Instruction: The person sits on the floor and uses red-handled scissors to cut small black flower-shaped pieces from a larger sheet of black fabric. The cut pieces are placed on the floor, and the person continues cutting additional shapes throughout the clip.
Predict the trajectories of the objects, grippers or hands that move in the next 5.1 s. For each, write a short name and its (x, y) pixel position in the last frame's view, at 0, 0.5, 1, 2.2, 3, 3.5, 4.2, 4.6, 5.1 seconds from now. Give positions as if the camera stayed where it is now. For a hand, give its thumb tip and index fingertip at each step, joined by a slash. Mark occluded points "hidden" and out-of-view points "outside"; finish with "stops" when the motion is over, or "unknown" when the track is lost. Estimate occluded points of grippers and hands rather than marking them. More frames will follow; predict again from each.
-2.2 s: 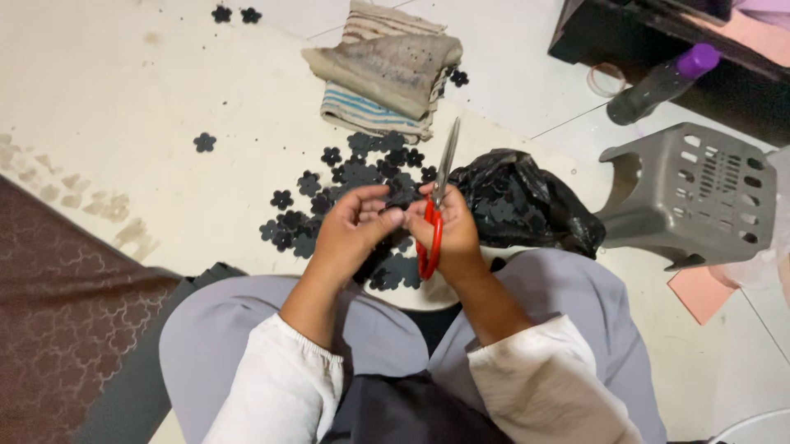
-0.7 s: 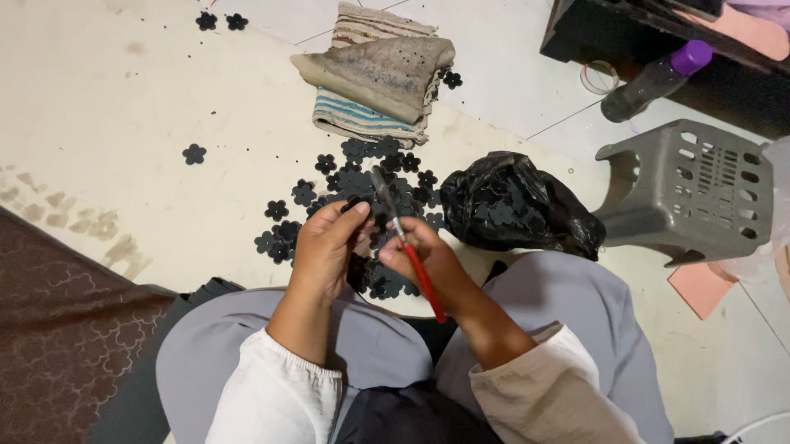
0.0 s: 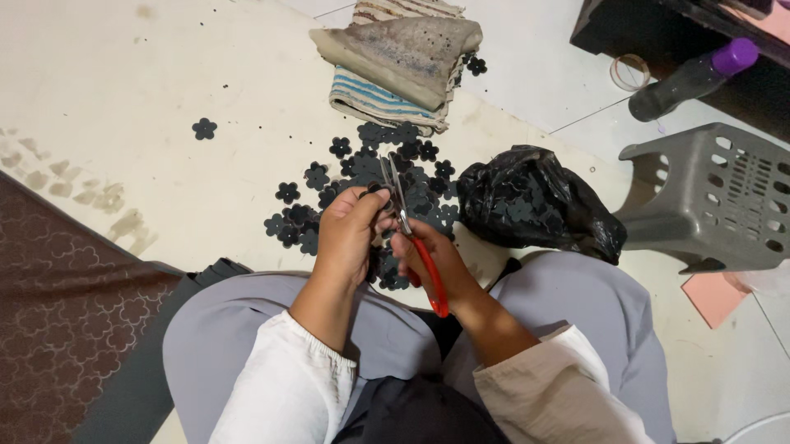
red-handled scissors: (409, 232) (410, 230) (412, 233) (411, 234) (455, 200) (455, 201) (436, 203) (544, 176) (513, 167)
black fabric flower: (375, 192) (376, 191) (375, 189) (373, 189) (412, 215) (402, 220) (390, 226) (526, 175) hidden
left hand: (381, 191)/(381, 197) (383, 190)/(383, 196) (381, 190)/(381, 198) (378, 189)/(379, 196) (413, 225)/(409, 214) (387, 206)/(395, 219) (373, 203)/(384, 212) (347, 181)/(356, 188) (362, 203)/(375, 177)
right hand: (395, 238)/(385, 232) (397, 234)/(389, 235) (399, 233)/(397, 252) (401, 236)/(389, 241) (426, 215)/(434, 195) (420, 220)/(431, 197) (402, 226)/(412, 203) (515, 182)/(543, 165) (480, 174)/(500, 159)

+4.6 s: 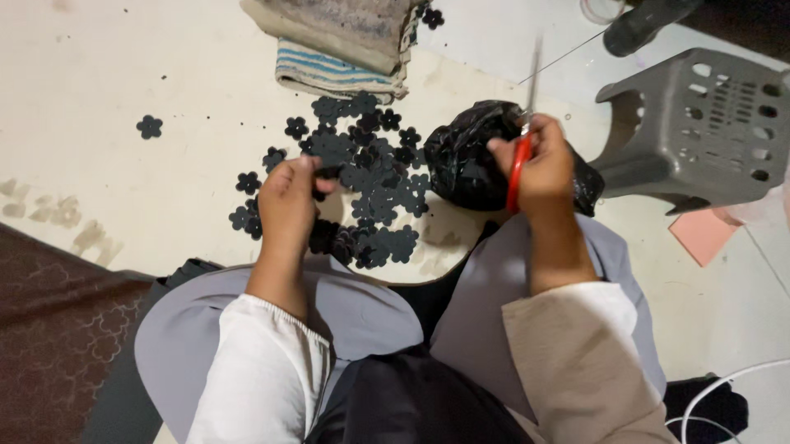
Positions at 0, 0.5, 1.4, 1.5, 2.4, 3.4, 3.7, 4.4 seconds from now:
red-handled scissors: (526, 131) (493, 126) (402, 160) (402, 162) (395, 177) (440, 139) (420, 154) (427, 157)
black fabric flower: hidden hidden (348, 165) (354, 184) (371, 189) (389, 169) (369, 187) (380, 196)
left hand: (322, 163)/(333, 168) (342, 183)/(351, 155) (347, 191)/(340, 171) (348, 196)/(344, 180) (355, 194)/(356, 177) (353, 200)/(347, 193) (374, 186)/(369, 176) (388, 202)/(378, 187)
right hand: (496, 142)/(524, 120) (459, 137)/(479, 118) (365, 185)/(383, 156) (361, 187)/(382, 155) (375, 207)/(375, 173) (403, 167)/(419, 138) (389, 182)/(397, 154) (391, 185)/(404, 155)

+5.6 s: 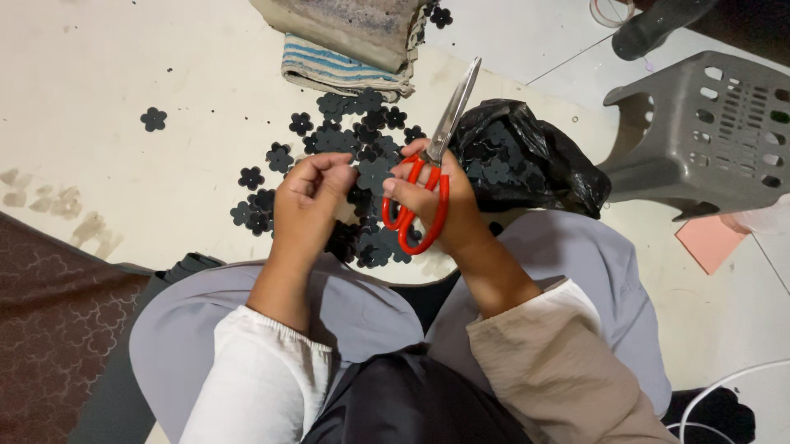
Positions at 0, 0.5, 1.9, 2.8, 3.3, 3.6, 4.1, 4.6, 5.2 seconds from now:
red-handled scissors: (434, 157) (418, 164) (437, 156) (444, 154) (438, 157) (438, 157) (439, 154) (437, 155) (429, 160)
left hand: (350, 171)/(353, 159) (360, 172)/(365, 182) (371, 190)/(380, 187) (378, 185)/(381, 188) (363, 185)/(374, 185) (367, 186)/(373, 184) (373, 188)/(380, 188) (373, 193)/(378, 194) (369, 192)/(367, 176)
right hand: (394, 185)/(405, 153) (384, 197)/(393, 163) (397, 186)/(410, 153) (405, 174)/(421, 147) (397, 180)/(413, 152) (400, 179)/(413, 149) (409, 180)/(415, 149) (407, 184)/(414, 152) (395, 187)/(404, 159)

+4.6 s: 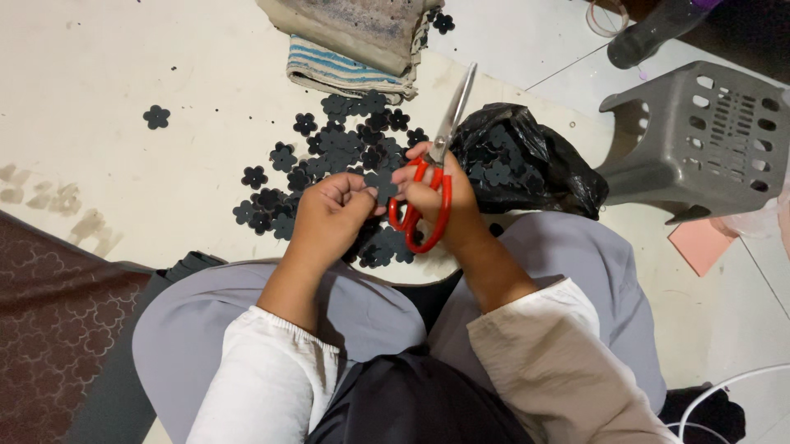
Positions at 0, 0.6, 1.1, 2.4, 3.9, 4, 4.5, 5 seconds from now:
red-handled scissors: (436, 158) (428, 163) (432, 163) (433, 162) (469, 142) (447, 150) (450, 152) (435, 157)
left hand: (373, 195)/(377, 196) (368, 194)/(366, 178) (373, 193)/(366, 176) (363, 191)/(356, 159) (337, 183)/(338, 181) (339, 176)/(343, 177) (340, 183)/(337, 161) (366, 171)/(355, 163)
right hand: (406, 186)/(413, 155) (394, 190)/(404, 162) (396, 182)/(407, 159) (394, 191)/(405, 160) (437, 167)/(448, 146) (420, 176)/(425, 152) (419, 177)/(432, 154) (403, 179)/(417, 157)

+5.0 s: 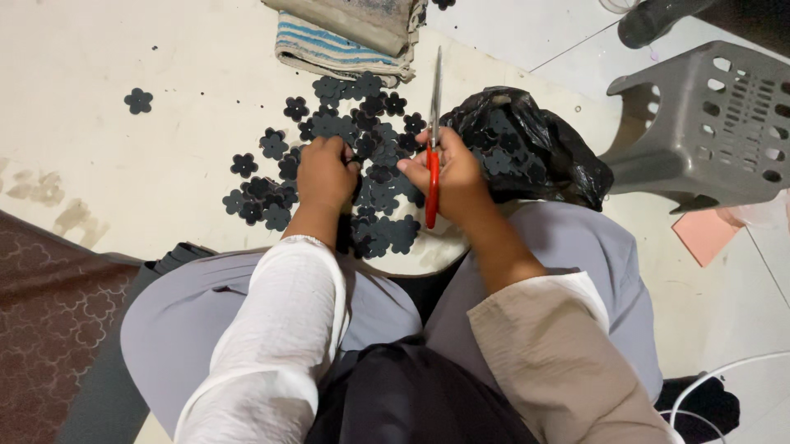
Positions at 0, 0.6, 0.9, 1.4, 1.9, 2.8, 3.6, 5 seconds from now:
red-handled scissors: (433, 142) (420, 141) (422, 146) (427, 144) (444, 152) (435, 164) (421, 153) (428, 154)
black fabric flower: hidden (368, 168) (369, 175) (376, 184) (386, 167) (381, 191) (366, 186) (373, 177)
left hand: (363, 156)/(351, 147) (375, 179)/(364, 154) (350, 156)/(360, 173) (371, 182)/(375, 184) (367, 183)/(368, 178) (379, 180)/(374, 186) (350, 184)/(360, 179) (354, 174)/(363, 184)
right hand: (400, 165)/(415, 141) (385, 172)/(397, 141) (390, 183)/(397, 151) (387, 169)/(403, 145) (410, 165)/(416, 145) (397, 185)/(412, 164) (381, 188)/(393, 163) (389, 183)/(402, 160)

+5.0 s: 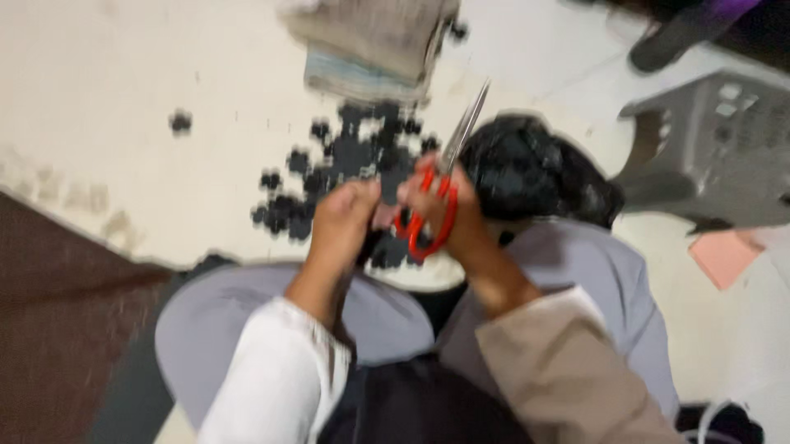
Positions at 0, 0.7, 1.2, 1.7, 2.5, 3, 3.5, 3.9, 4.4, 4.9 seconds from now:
red-handled scissors: (443, 170) (445, 175) (457, 161) (430, 182) (549, 143) (496, 169) (462, 161) (446, 158) (462, 166) (463, 171)
black fabric flower: (390, 191) (388, 196) (401, 175) (387, 196) (509, 142) hidden hidden hidden hidden hidden
black fabric flower: hidden hidden hidden hidden hidden hidden (366, 147) (389, 183) (400, 174) (400, 197)
left hand: (372, 188)/(381, 198) (371, 175)/(378, 176) (368, 184)/(377, 167) (383, 202)/(385, 194) (345, 162)/(340, 148) (357, 168)/(348, 152) (378, 153)/(366, 138) (383, 157)/(378, 165) (388, 179)/(389, 169) (392, 203)/(390, 185)
right hand: (405, 197)/(418, 175) (418, 197)/(421, 190) (422, 187)/(433, 163) (398, 202)/(410, 175) (505, 154)/(529, 142) (461, 182)/(480, 167) (431, 178)/(441, 155) (400, 184)/(417, 148) (429, 184)/(437, 158) (419, 194)/(437, 164)

